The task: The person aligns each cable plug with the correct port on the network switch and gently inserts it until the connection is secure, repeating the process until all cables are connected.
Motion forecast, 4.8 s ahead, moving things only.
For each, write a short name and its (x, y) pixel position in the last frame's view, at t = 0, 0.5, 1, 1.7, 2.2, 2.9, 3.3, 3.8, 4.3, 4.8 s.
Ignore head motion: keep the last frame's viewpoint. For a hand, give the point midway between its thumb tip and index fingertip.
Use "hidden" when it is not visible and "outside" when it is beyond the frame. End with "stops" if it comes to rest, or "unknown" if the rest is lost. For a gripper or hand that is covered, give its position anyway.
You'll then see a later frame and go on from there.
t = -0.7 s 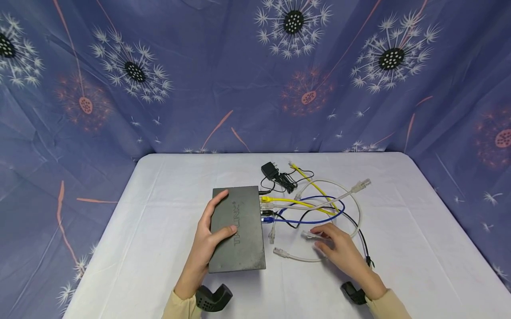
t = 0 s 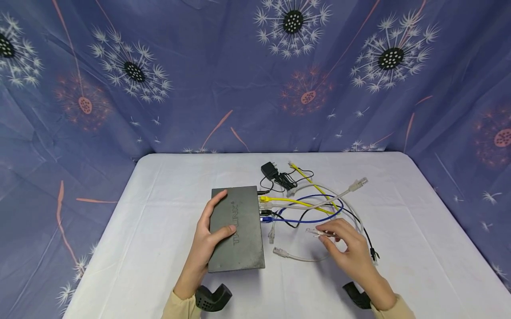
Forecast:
dark gray network switch: (237, 229) (238, 229) (239, 229) (240, 230) (242, 230) (244, 228) (245, 229) stops
white ethernet cable: (354, 210) (353, 211) (339, 229) (335, 236) (333, 232) (345, 226) (347, 229) stops
right hand: (323, 234) (326, 231) (322, 228) (315, 227) (308, 228) (295, 230) (291, 228) (289, 228) (289, 231) (288, 233)

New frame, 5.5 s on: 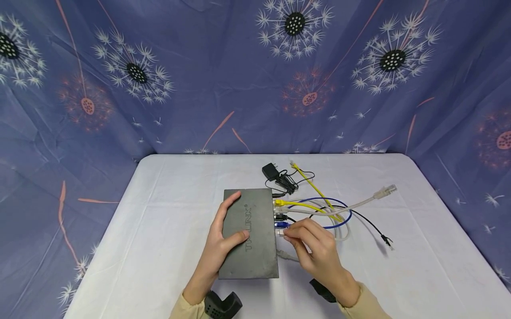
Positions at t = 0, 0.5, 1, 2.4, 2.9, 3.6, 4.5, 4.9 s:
dark gray network switch: (250, 233) (252, 234) (254, 233) (246, 221) (242, 219) stops
white ethernet cable: (348, 234) (349, 234) (349, 231) (346, 218) (336, 222) (324, 224) stops
left hand: (248, 212) (250, 212) (253, 210) (243, 200) (238, 199) (234, 198) (236, 200) (237, 200)
right hand: (290, 237) (290, 237) (291, 236) (310, 223) (333, 221) (322, 237) (296, 251) (293, 255)

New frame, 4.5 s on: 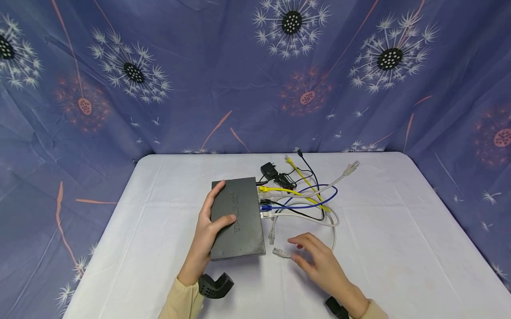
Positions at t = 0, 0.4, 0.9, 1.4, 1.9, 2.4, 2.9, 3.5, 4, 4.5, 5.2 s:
light gray ethernet cable: (335, 234) (335, 234) (335, 234) (335, 234) (336, 234) (339, 232) (337, 230) (337, 232) (335, 232) (328, 237) (312, 240)
right hand: (294, 250) (292, 254) (292, 257) (292, 258) (293, 260) (303, 253) (309, 241) (322, 234) (324, 230) (310, 231) (291, 231)

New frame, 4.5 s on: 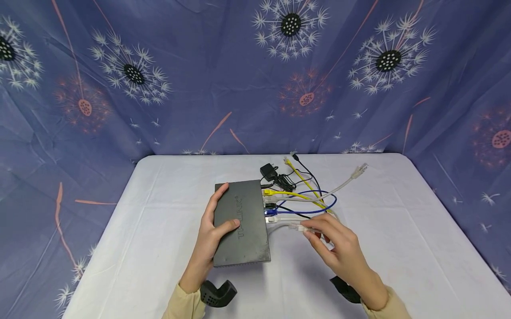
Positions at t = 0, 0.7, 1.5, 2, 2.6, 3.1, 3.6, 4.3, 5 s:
dark gray network switch: (241, 222) (244, 224) (245, 224) (245, 225) (246, 227) (248, 227) (250, 228) (251, 228) (247, 225)
light gray ethernet cable: (327, 237) (310, 240) stops
left hand: (237, 203) (239, 204) (241, 205) (241, 205) (243, 206) (245, 206) (247, 207) (248, 206) (243, 205)
right hand: (309, 231) (291, 232) (289, 233) (288, 233) (288, 237) (289, 237) (289, 239) (291, 239) (298, 236)

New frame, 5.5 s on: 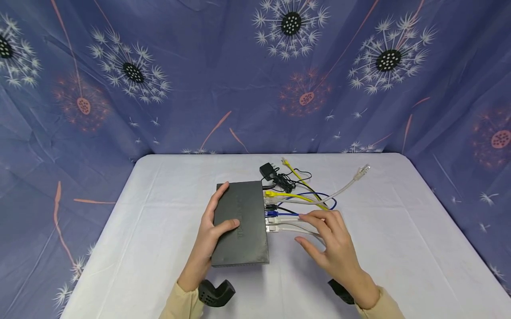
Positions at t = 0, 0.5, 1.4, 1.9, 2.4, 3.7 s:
dark gray network switch: (240, 223) (237, 229) (235, 245) (236, 256) stops
left hand: (237, 203) (235, 209) (234, 226) (236, 237) (236, 240) (234, 236)
right hand: (304, 228) (305, 232) (311, 221) stops

